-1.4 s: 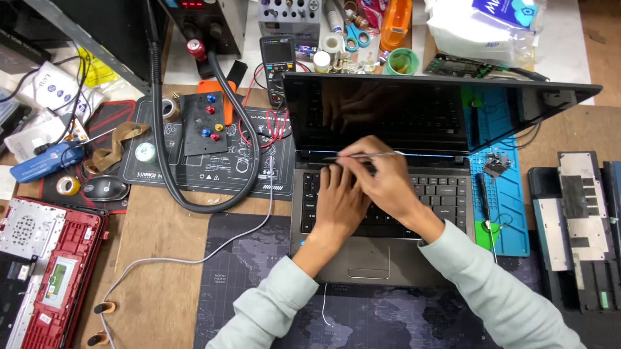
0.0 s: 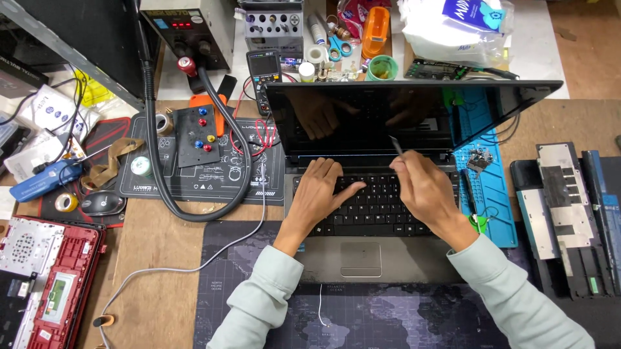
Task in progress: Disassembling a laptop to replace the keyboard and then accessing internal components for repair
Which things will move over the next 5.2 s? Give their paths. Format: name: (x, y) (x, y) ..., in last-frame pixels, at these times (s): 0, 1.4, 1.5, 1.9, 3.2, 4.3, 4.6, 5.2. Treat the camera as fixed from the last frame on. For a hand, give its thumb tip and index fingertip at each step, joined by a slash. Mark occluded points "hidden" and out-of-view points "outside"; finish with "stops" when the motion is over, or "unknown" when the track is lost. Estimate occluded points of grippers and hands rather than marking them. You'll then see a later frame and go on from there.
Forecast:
laptop keyboard with black keys and silver back: (376, 205) (369, 251) (368, 251) (282, 241) (167, 251) stops
thin metal pry tool: (398, 149) (407, 249) (397, 258) (296, 284) (218, 197) (233, 207) stops
left hand: (362, 184)/(340, 179) (302, 260)/(311, 262) (298, 259)/(305, 262) (206, 260)/(188, 238) (141, 245)/(102, 233) (392, 220)/(381, 176) (392, 221)/(385, 186) (429, 293)/(430, 279)
right hand: (397, 161)/(396, 168) (403, 285)/(432, 273) (399, 285)/(426, 275) (319, 267)/(308, 255) (231, 207)/(223, 194) (406, 202)/(418, 170) (410, 205)/(419, 181) (454, 291)/(445, 279)

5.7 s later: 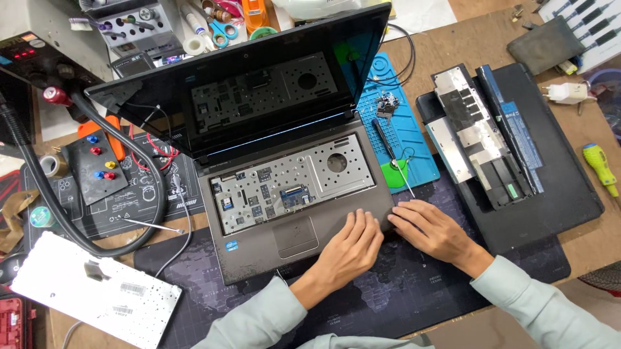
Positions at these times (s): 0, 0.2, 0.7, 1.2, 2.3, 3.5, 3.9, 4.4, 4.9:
left hand: (374, 238)/(376, 220) (383, 237)/(384, 222) (356, 170)/(347, 150) (336, 151)/(340, 128) (267, 279)/(268, 267) (222, 252)/(198, 223) (227, 229)/(209, 210) (217, 242)/(205, 221) (210, 245)/(202, 227)
right hand: (396, 228)/(390, 216) (401, 230)/(393, 220) (381, 175)/(376, 152) (347, 137)/(349, 127) (285, 272)/(281, 266) (214, 221)/(201, 196) (197, 196)/(197, 178) (201, 187)/(200, 174) (182, 196)/(189, 181)

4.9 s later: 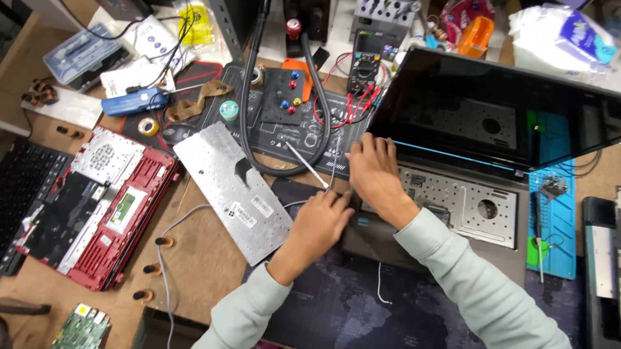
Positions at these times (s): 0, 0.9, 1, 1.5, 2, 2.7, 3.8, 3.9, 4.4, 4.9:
laptop keyboard with black keys and silver back: (236, 192) (228, 200) (230, 200) (232, 192) (239, 206) (417, 253) (433, 261) (434, 261) (435, 260) (424, 254)
left hand: (354, 211)/(348, 192) (230, 163)/(238, 159) (229, 160)/(238, 157) (238, 159)/(247, 156) (251, 158)/(263, 152) (420, 223)/(421, 214) (445, 214)/(447, 219) (443, 215)/(446, 219) (432, 212)/(434, 201) (431, 205)/(434, 200)
right hand: (346, 158)/(358, 150) (239, 229)/(257, 182) (228, 245)/(253, 184) (216, 253)/(253, 191) (220, 257)/(262, 193) (453, 312)/(441, 238) (458, 228)/(452, 224) (455, 227)/(452, 224) (452, 221)/(451, 218) (447, 218)/(449, 217)

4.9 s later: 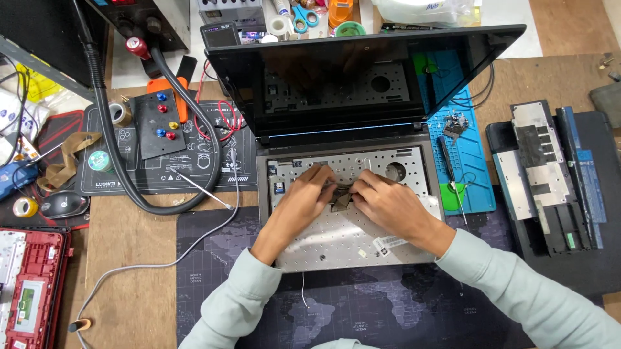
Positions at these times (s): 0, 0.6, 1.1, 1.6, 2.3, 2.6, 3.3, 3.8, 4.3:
left hand: (333, 189)/(336, 183) (327, 192)/(334, 187) (332, 197)/(341, 193) (331, 198)/(342, 194) (327, 210)/(345, 199) (329, 212)/(347, 198) (328, 210)/(347, 200) (329, 215)/(343, 210) (336, 217)/(337, 200)
right hand: (353, 197)/(355, 194) (352, 198)/(357, 197) (354, 199)/(357, 195) (355, 198)/(358, 195) (375, 217)/(358, 204) (373, 213)/(357, 205) (374, 206)/(356, 199) (357, 223)/(359, 203) (392, 266)/(357, 215)

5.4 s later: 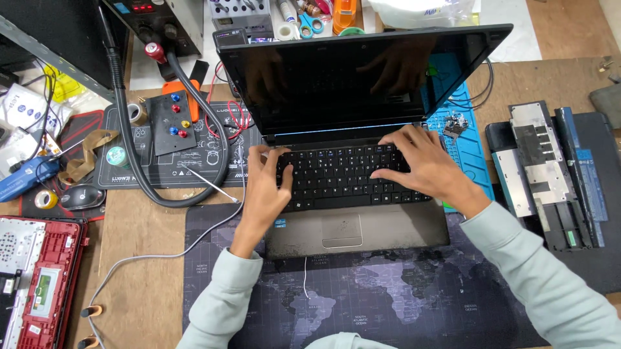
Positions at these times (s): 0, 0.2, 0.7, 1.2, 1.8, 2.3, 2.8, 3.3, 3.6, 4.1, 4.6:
left hand: (289, 166)/(288, 153) (290, 170)/(287, 151) (297, 187)/(286, 164) (299, 194)/(285, 168) (296, 198)/(285, 169) (312, 190)/(307, 162) (334, 186)/(327, 151) (343, 185)/(350, 156) (381, 187)/(380, 156) (360, 190)/(367, 164) (323, 180)/(326, 152)
right hand: (373, 175)/(381, 146) (374, 172)/(378, 146) (374, 186)/(383, 154) (382, 194)/(407, 156) (359, 186)/(371, 151) (348, 184)/(335, 157) (346, 183)/(340, 158) (380, 185)/(396, 153) (383, 188)/(390, 153) (379, 172)/(392, 135) (378, 169)/(387, 135)

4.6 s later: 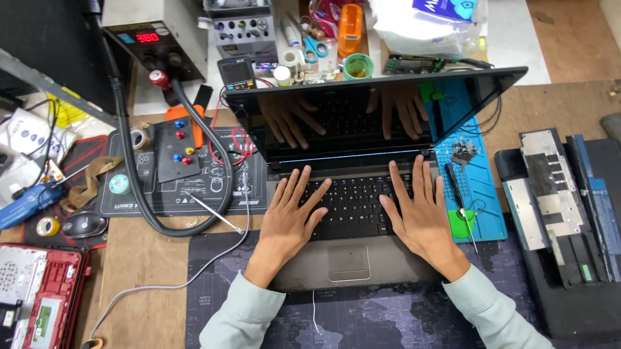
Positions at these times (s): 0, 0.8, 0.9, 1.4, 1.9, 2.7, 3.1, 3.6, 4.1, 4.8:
left hand: (326, 209)/(329, 180) (297, 216)/(279, 195) (297, 216)/(280, 195) (293, 217)/(277, 192) (294, 221)/(280, 203) (284, 224)/(278, 207) (287, 228)/(280, 205) (288, 230)/(285, 207) (286, 224)/(280, 207) (332, 239)/(331, 208)
right hand: (382, 200)/(391, 164) (311, 227)/(295, 197) (303, 221)/(284, 194) (301, 211)/(281, 188) (303, 212)/(282, 188) (299, 212)/(280, 196) (311, 215)/(281, 197) (304, 215)/(279, 196) (306, 214)/(276, 197) (363, 129)/(366, 93)

